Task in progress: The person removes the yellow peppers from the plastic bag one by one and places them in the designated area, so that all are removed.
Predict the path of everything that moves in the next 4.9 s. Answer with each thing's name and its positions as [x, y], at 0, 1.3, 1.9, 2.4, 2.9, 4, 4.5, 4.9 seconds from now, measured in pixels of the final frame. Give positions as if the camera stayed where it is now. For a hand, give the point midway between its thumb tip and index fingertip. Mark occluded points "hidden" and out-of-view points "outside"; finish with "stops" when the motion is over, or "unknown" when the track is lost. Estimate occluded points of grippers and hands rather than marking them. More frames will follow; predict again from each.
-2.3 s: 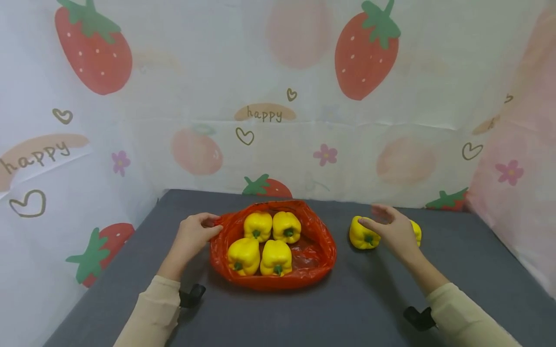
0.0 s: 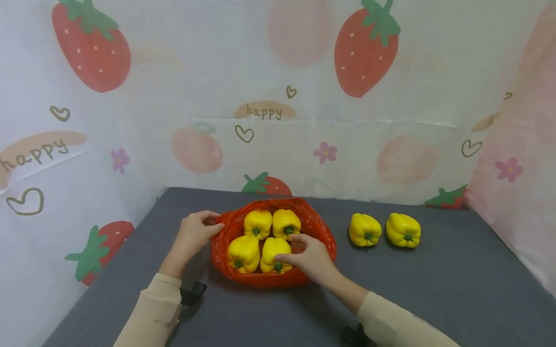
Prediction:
yellow bell pepper: [275, 255] [275, 255] [275, 255] [277, 254] [281, 251] [284, 246] [286, 245] [288, 242]
right hand: [278, 240] [272, 241] [273, 242] [274, 239] [279, 236] [281, 231] [284, 230] [286, 225]

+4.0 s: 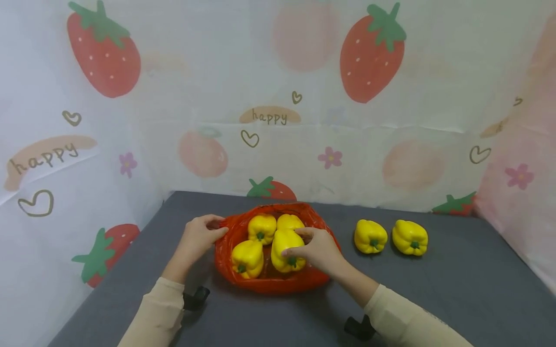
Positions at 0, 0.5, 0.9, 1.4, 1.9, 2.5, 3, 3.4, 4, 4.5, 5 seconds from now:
yellow bell pepper: [288, 251] [290, 249] [292, 247] [299, 242] [308, 239] [320, 235] [331, 229] [348, 226] [369, 225] [383, 223] [399, 221]
right hand: [285, 235] [288, 234] [290, 230] [297, 227] [306, 225] [315, 221] [327, 216] [344, 212] [364, 211] [378, 210] unknown

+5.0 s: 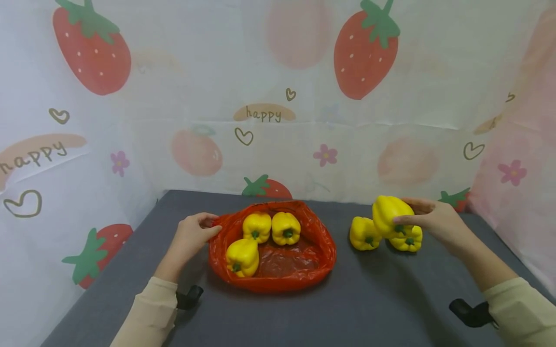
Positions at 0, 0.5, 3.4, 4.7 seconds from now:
yellow bell pepper: [394, 218] [409, 216] hidden [449, 240]

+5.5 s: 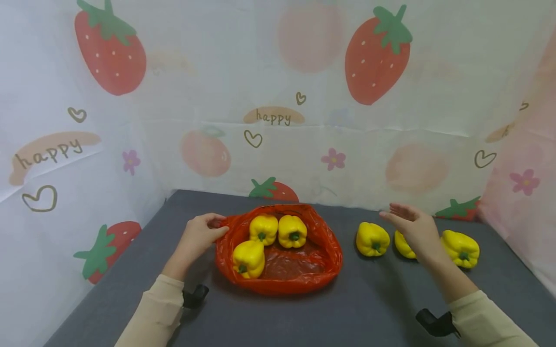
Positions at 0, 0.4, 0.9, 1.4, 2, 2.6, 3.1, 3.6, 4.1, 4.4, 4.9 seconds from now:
yellow bell pepper: [248, 259] [248, 259] [248, 259] [248, 259] [248, 259] [247, 260] [250, 259] [257, 256] [273, 252] [287, 252] [313, 257]
right hand: [376, 205] [343, 213] [302, 225] [275, 234] [261, 245] [255, 248] [259, 246] [268, 243] [283, 238] [295, 238] [318, 246]

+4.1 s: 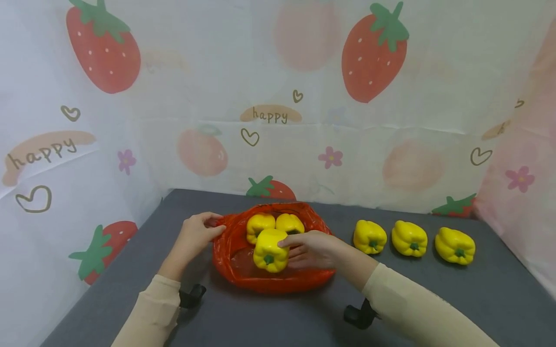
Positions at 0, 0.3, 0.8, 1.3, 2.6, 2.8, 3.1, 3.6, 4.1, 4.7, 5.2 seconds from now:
yellow bell pepper: [271, 251] [285, 250] [310, 256] [333, 258] [376, 280] [381, 283] [386, 285] stops
right hand: [281, 237] [293, 237] [315, 244] [337, 248] [379, 265] [383, 267] [388, 270] [388, 268] [387, 269] [386, 264] [366, 227]

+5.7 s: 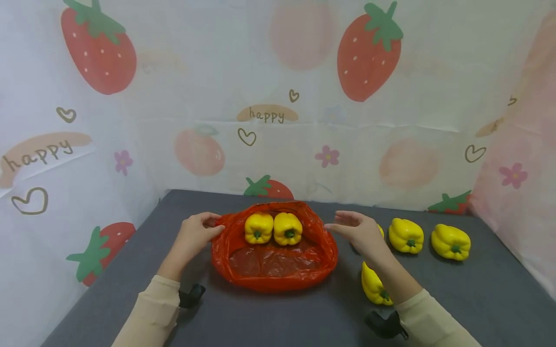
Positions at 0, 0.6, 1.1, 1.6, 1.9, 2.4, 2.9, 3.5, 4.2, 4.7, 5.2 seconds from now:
yellow bell pepper: [288, 229] [288, 229] [286, 229] [286, 229] [286, 229] [286, 227] [291, 225] [297, 226] [319, 230] [344, 236] [368, 237]
right hand: [323, 215] [293, 214] [284, 214] [282, 217] [282, 219] [282, 218] [287, 215] [294, 217] [314, 222] [339, 225] [362, 227]

